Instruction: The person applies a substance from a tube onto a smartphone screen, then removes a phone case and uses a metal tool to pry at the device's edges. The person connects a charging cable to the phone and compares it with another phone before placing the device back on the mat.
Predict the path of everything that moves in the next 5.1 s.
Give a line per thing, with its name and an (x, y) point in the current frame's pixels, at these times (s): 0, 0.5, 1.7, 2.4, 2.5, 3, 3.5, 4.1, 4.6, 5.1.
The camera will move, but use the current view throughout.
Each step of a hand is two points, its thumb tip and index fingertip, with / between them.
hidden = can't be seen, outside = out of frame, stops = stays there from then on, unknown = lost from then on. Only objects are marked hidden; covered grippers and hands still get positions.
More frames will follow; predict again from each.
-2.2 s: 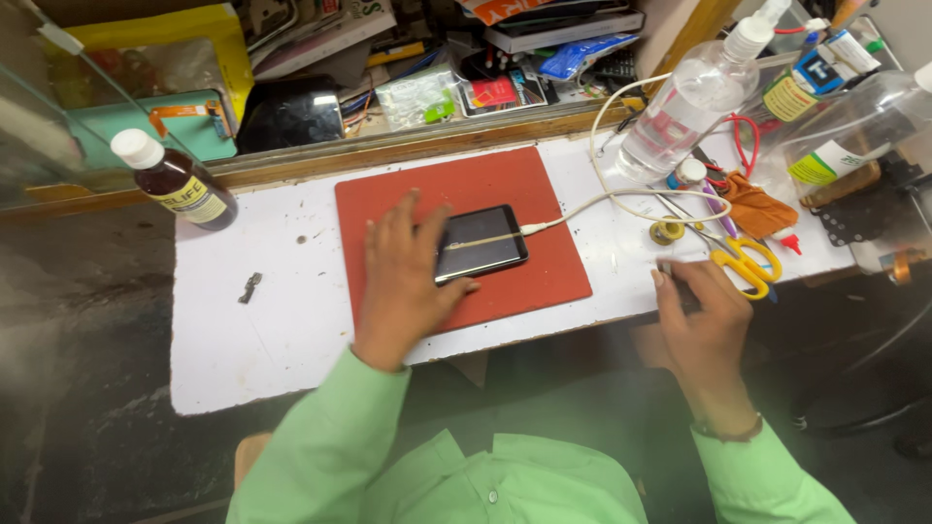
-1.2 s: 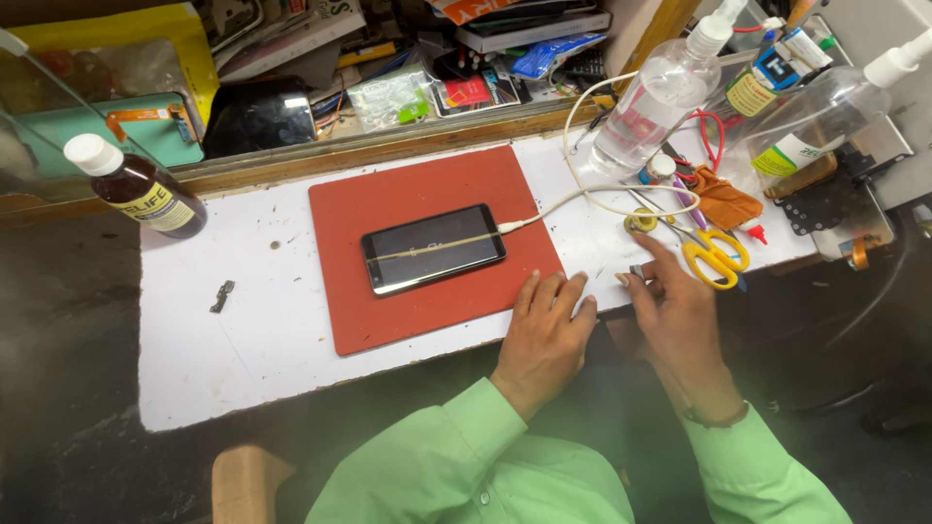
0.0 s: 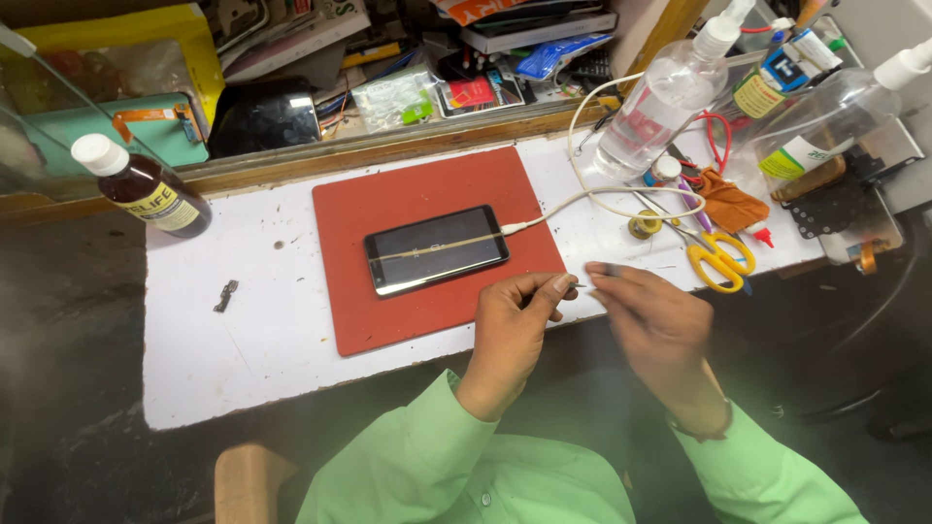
small yellow spool: (644, 226) (644, 226) (644, 226) (644, 221) (644, 222) (661, 246) (610, 261) (893, 93) hidden hidden
left hand: (563, 279)/(576, 283) (550, 295)/(558, 281) (343, 263)/(337, 254) (343, 265)/(337, 255) (344, 265)/(337, 255) (344, 265)/(337, 255) (344, 264)/(338, 255) (344, 268)/(336, 258) (343, 266)/(336, 255) (310, 273)/(298, 262)
right hand: (603, 296)/(601, 278) (729, 226)/(728, 217) (863, 170)/(870, 166) (639, 236)/(651, 225) (636, 242)/(652, 225) (651, 249)/(697, 194) (630, 242)/(605, 228) outside/(900, 119) unknown

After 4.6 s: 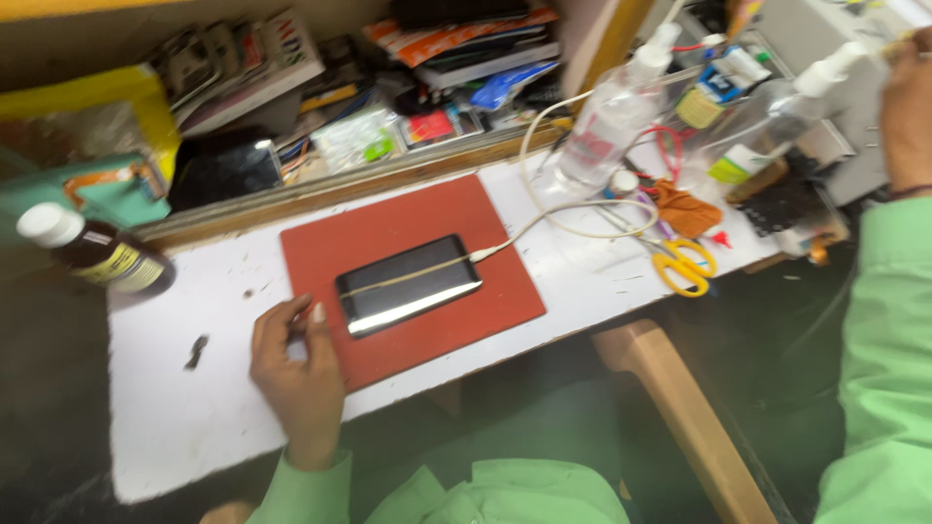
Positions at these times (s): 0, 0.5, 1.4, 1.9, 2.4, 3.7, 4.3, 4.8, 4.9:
black smartphone: (408, 284) (408, 284) (408, 284) (408, 284) (408, 284) (408, 284) (411, 293) (499, 230) (470, 236)
white charging cable: (545, 214) (545, 214) (545, 214) (545, 214) (545, 214) (545, 214) (545, 214) (645, 252) (606, 237)
brown bottle with white cap: (105, 253) (105, 253) (142, 253) (153, 257) stops
left hand: (315, 311)/(308, 301) (283, 322)/(270, 312) (160, 263)/(103, 239) (174, 365)/(148, 366) (191, 348)/(177, 363) (375, 332)/(318, 272) (383, 353)/(323, 270) (380, 345)/(321, 275) (378, 344)/(318, 276)

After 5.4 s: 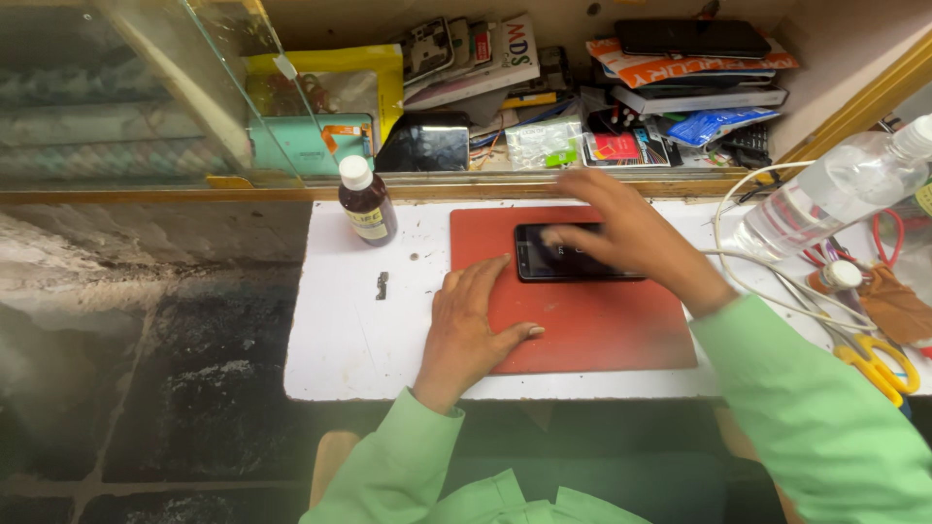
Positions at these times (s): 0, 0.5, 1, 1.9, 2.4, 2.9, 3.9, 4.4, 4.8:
blue-grey smartphone: (425, 146) (424, 143) (502, 113) (525, 261) (511, 261) (513, 264) (547, 265) (559, 258) (564, 258)
clear phone case with gold trim: hidden hidden (500, 116) (530, 265) (514, 263) (517, 266) (556, 255) (564, 259) (571, 259)
left hand: (539, 335)/(501, 259) (527, 327)/(498, 263) (530, 325)/(494, 261) (501, 230)/(496, 180) (463, 213)/(528, 192) (472, 220)/(502, 170) (542, 257)/(517, 188) (513, 227)/(514, 199) (519, 232)/(530, 213)
right hand: (550, 239)/(552, 187) (433, 152)/(470, 127) (533, 91)/(542, 74) (550, 327)/(574, 314) (534, 341)/(543, 308) (507, 359)/(544, 284) (572, 254)/(529, 223) (613, 271)/(594, 243) (609, 273)/(594, 253)

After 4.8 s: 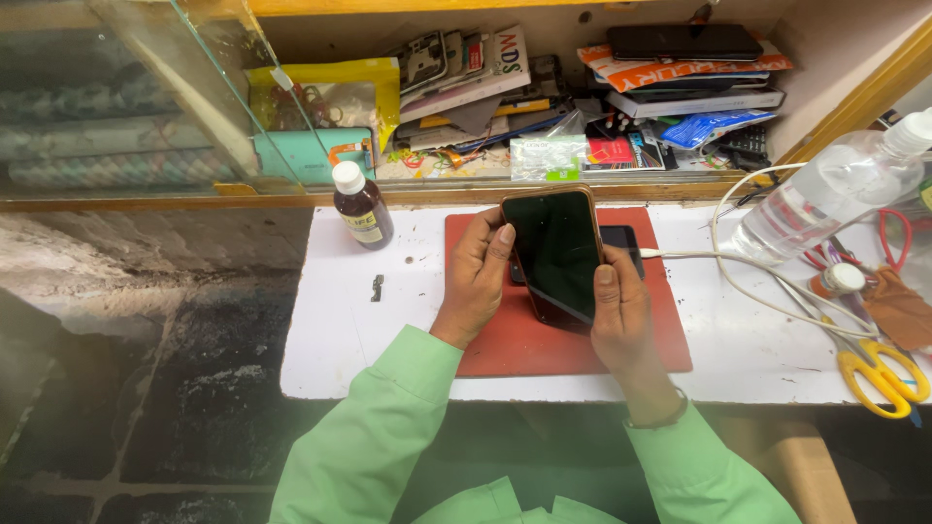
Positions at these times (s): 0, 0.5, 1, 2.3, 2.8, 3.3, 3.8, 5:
blue-grey smartphone: (558, 256) (560, 264) (553, 269) (539, 287) (528, 282) (497, 298) (472, 275) (474, 282)
clear phone case with gold trim: (561, 256) (561, 263) (556, 268) (552, 276) (540, 263) (517, 275) (679, 234) (631, 237)
left hand: (508, 230)/(520, 212) (499, 223)/(523, 218) (496, 228)/(515, 225) (512, 266)/(530, 246) (539, 298)/(525, 260) (474, 262)/(468, 247) (413, 218)/(440, 188) (422, 222)/(455, 192)
right hand: (598, 269)/(585, 250) (568, 295)/(583, 269) (548, 305)/(577, 275) (523, 328)/(546, 285) (527, 323)/(548, 285) (543, 335)/(537, 270) (707, 282)/(646, 218) (679, 270)/(609, 221)

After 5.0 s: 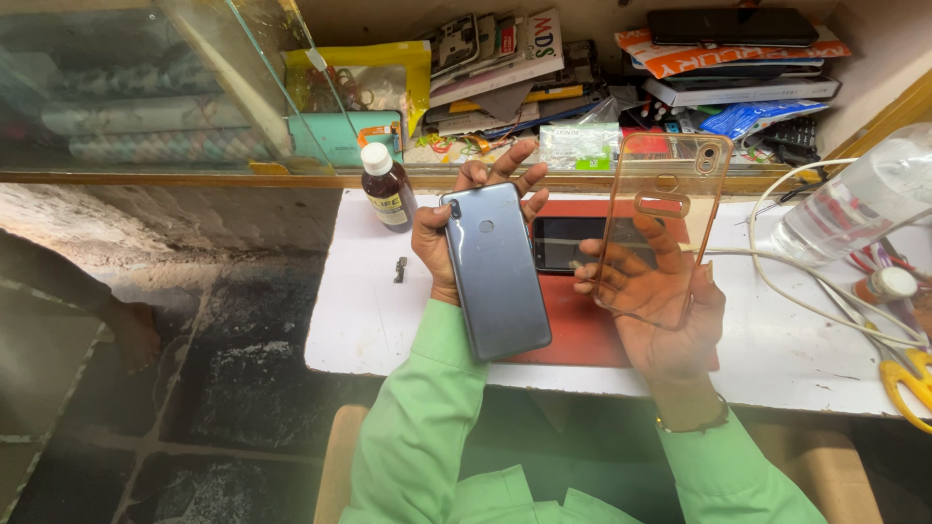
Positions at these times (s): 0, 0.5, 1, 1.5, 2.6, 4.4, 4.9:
blue-grey smartphone: (497, 271) (497, 271) (496, 274) (523, 258) (539, 255) stops
clear phone case with gold trim: (661, 230) (657, 228) (598, 244) (644, 234) (612, 256) stops
left hand: (447, 208)/(481, 179) (449, 210)/(476, 197) (457, 206)/(468, 201) (467, 181)/(499, 192) (498, 191)/(526, 156) (504, 193)/(518, 162) (501, 190)/(515, 165)
right hand: (711, 265)/(639, 213) (704, 261)/(629, 217) (641, 258)/(606, 236) (692, 227)/(687, 211) (573, 285)/(550, 265) unknown

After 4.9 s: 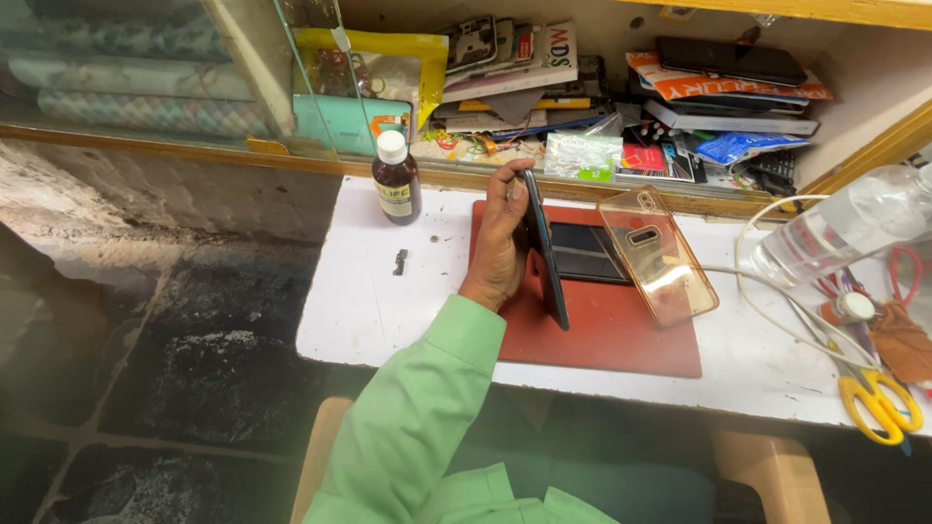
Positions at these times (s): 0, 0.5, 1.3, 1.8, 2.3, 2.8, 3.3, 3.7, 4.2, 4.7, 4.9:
blue-grey smartphone: (545, 249) (542, 251) (545, 251) (550, 252) (550, 254) (548, 254) (548, 257) (526, 254) (544, 260) stops
metal pin tool on a colorful lanyard: hidden hidden (649, 285) (585, 240) (565, 216) (561, 223) (555, 227) (680, 235) stops
left hand: (519, 183)/(530, 161) (514, 185)/(526, 160) (517, 186)/(524, 165) (525, 189)/(530, 165) (532, 192)/(532, 165) (536, 198)/(530, 169) (539, 201)/(530, 172) (478, 185)/(513, 168) (490, 197)/(526, 176) (492, 230)/(498, 232) (492, 231)/(494, 236)

